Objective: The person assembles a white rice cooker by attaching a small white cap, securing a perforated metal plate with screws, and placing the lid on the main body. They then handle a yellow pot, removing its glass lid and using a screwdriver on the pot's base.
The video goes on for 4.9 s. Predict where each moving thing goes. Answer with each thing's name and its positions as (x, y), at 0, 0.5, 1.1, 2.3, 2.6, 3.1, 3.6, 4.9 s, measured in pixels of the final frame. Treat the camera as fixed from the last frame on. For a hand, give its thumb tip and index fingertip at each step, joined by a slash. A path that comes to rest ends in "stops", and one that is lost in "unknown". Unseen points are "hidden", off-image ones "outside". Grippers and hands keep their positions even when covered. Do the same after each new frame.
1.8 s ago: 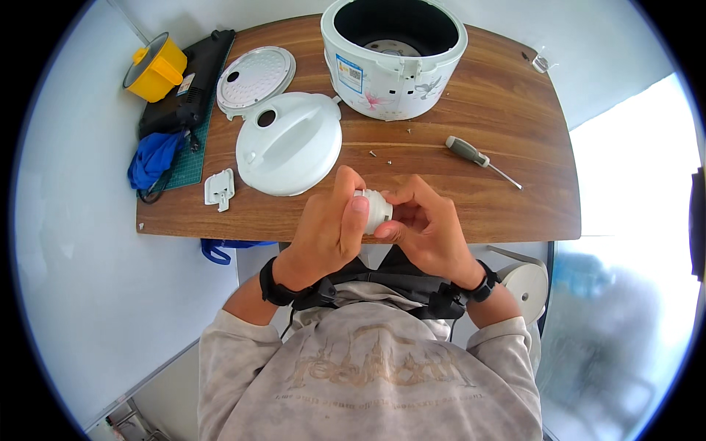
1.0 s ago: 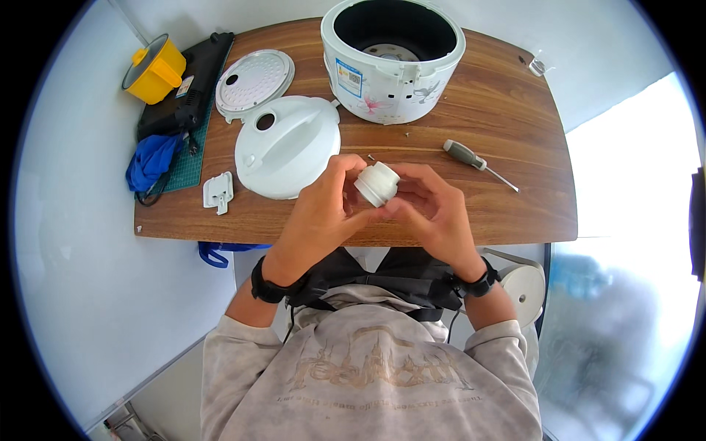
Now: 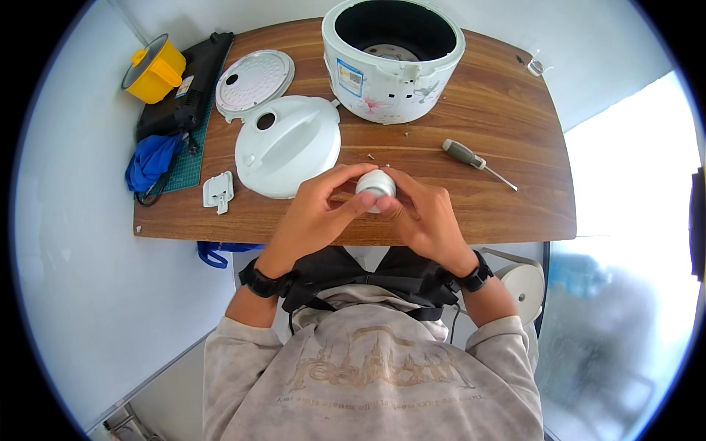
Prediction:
small white round cap: (376, 187) (383, 179) (474, 114) stops
white plastic hinge cover: (218, 191) (218, 191) (218, 191) (227, 188) (216, 188) (276, 152) (387, 19) (408, 65)
left hand: (375, 200)/(373, 169) (376, 173)/(374, 168) (293, 185)/(302, 183) (237, 199)/(214, 179) (223, 197)/(203, 180) (285, 174)/(276, 120) (349, 71)/(323, 13) (388, 93)/(392, 69)
right hand: (378, 206)/(380, 173) (384, 193)/(383, 162) (471, 118)/(477, 106) (465, 141)/(468, 122) (450, 146)/(454, 129) (369, 147)/(370, 129) (410, 5)/(404, 3) (422, 54)/(423, 51)

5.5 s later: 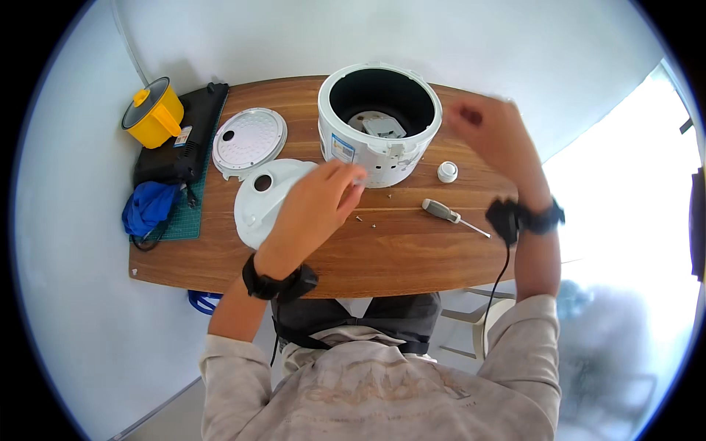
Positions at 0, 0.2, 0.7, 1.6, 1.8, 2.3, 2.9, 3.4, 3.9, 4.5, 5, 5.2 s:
white rice cooker lid: (270, 201) (270, 201) (270, 201) (270, 201) (270, 201) (270, 201) (270, 201) (270, 201) (270, 201) (289, 206) (286, 208) (277, 212)
small metal screw: (359, 218) (359, 218) (357, 225) (353, 238) (354, 238) (364, 226) hidden hidden hidden hidden hidden hidden
left hand: (361, 194)/(362, 178) (361, 222)/(363, 211) (358, 220)/(358, 217) (348, 229)/(351, 233) (350, 230)/(353, 234) (351, 218)/(363, 218) (357, 205)/(369, 206) (331, 224)/(342, 229) (307, 224)/(319, 228) (281, 202)/(274, 184) (285, 201)/(279, 183) (279, 207)/(274, 186)
right hand: (444, 120)/(447, 122) (417, 195)/(416, 196) (393, 193)/(393, 193) (376, 227)/(374, 222) (376, 228)/(374, 223) (372, 237)/(371, 224) (380, 218)/(381, 211) (406, 109)/(402, 110) (399, 116)/(393, 114) (481, 155)/(481, 152) (453, 227)/(454, 223) (446, 230)/(447, 225)

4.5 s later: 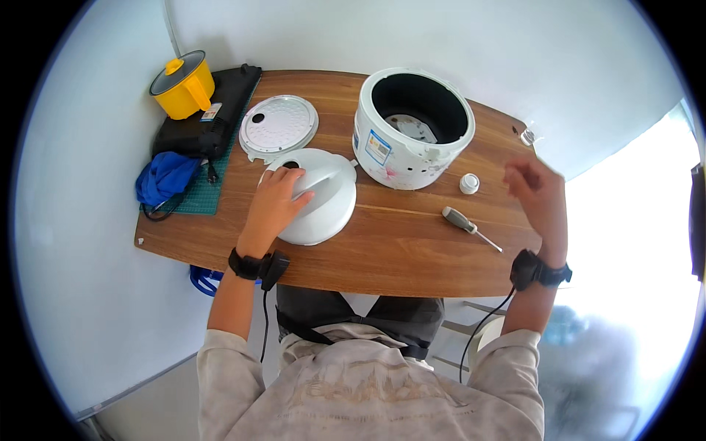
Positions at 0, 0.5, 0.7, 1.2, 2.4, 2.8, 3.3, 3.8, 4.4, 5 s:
white rice cooker lid: (311, 196) (308, 198) (299, 200) (293, 210) stops
perforated metal plate: (279, 126) (279, 126) (279, 126) (279, 126) (277, 128) (274, 114) (276, 140) (403, 266) (397, 242) (397, 239)
gray-handled screwdriver: (467, 225) (467, 225) (467, 225) (467, 225) (467, 225) (467, 225) (473, 228) (511, 256) (505, 239) (505, 241)
left hand: (304, 192)/(298, 173) (307, 191)/(302, 173) (300, 196)/(297, 175) (292, 208)/(288, 185) (244, 123)/(236, 127) (243, 105)/(230, 110) (216, 139)/(206, 150) (363, 247)/(344, 244) (364, 219)/(349, 218) (365, 213)/(352, 215)
right hand: (506, 170)/(506, 168) (468, 237)/(469, 233) (462, 238)/(462, 234) (463, 238)/(463, 234) (463, 238)/(471, 213) (468, 235)/(470, 214) (476, 239)/(475, 224) (487, 254)/(490, 254) (487, 229)/(482, 231) (497, 227)/(493, 228)

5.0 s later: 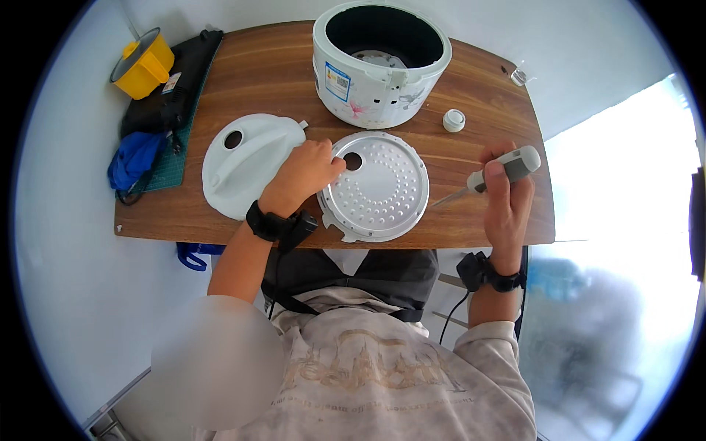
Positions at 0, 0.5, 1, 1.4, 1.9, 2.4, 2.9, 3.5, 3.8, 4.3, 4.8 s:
perforated metal plate: (374, 186) (375, 186) (371, 184) (371, 182) (376, 162) stops
gray-handled screwdriver: (494, 173) (460, 211) (427, 218) (423, 213) (431, 194) (422, 194) (417, 180) (399, 186) (400, 188) (393, 191) (395, 179)
left hand: (335, 161)/(321, 164) (344, 183)/(338, 176) (365, 235)/(368, 226) (366, 231)/(371, 222) (366, 206)/(370, 198) stops
right hand: (486, 162)/(481, 165) (443, 210)/(453, 201) (413, 226)/(429, 209) (411, 221)/(427, 205) (417, 199)/(435, 188) (409, 199)/(427, 184) (403, 191)/(417, 167) (414, 197)/(401, 157) (420, 199)/(405, 169) (413, 198)/(398, 171) (388, 196)/(404, 168)

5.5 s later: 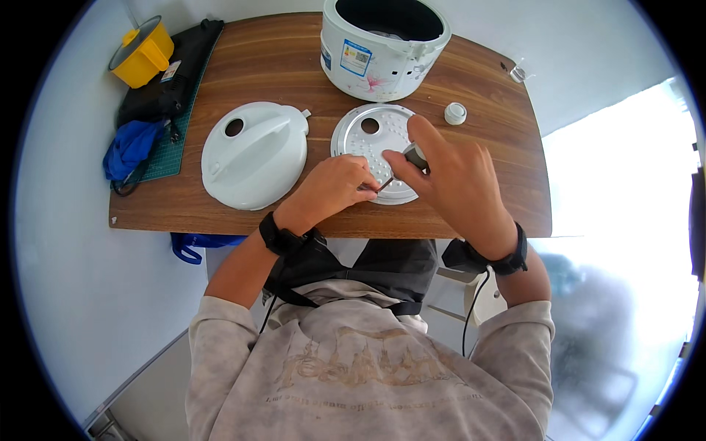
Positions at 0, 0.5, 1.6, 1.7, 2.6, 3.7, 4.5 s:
right hand: (395, 158)/(418, 147) (403, 165)/(417, 149) (392, 177)/(414, 153) (395, 169)/(421, 152) (396, 174)/(415, 149) (397, 180)/(417, 149) (409, 176)/(421, 146)

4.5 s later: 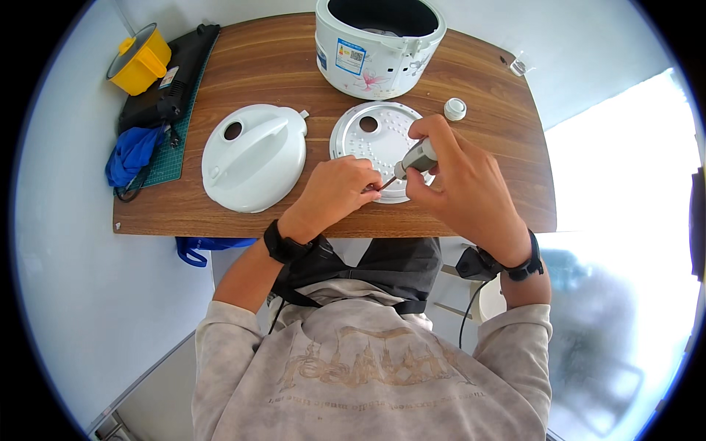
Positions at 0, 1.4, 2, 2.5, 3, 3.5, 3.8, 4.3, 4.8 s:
gray-handled screwdriver: (414, 161) (480, 157) (425, 196) (424, 203) (407, 207) (460, 212) (454, 210) (445, 207) (443, 208)
left hand: (376, 197)/(371, 187) (369, 180)/(363, 177) (367, 193)/(364, 180) (373, 200)/(367, 187) (378, 203)/(379, 204) (314, 156)/(310, 156) (321, 158)/(317, 156) (331, 157)/(328, 154) (332, 157)/(330, 155)
right hand: (406, 173)/(418, 142) (487, 164)/(492, 123) (397, 198)/(399, 189) (390, 205)/(388, 193) (382, 206)/(386, 200) (375, 194)/(362, 170) (366, 196)/(350, 168) stops

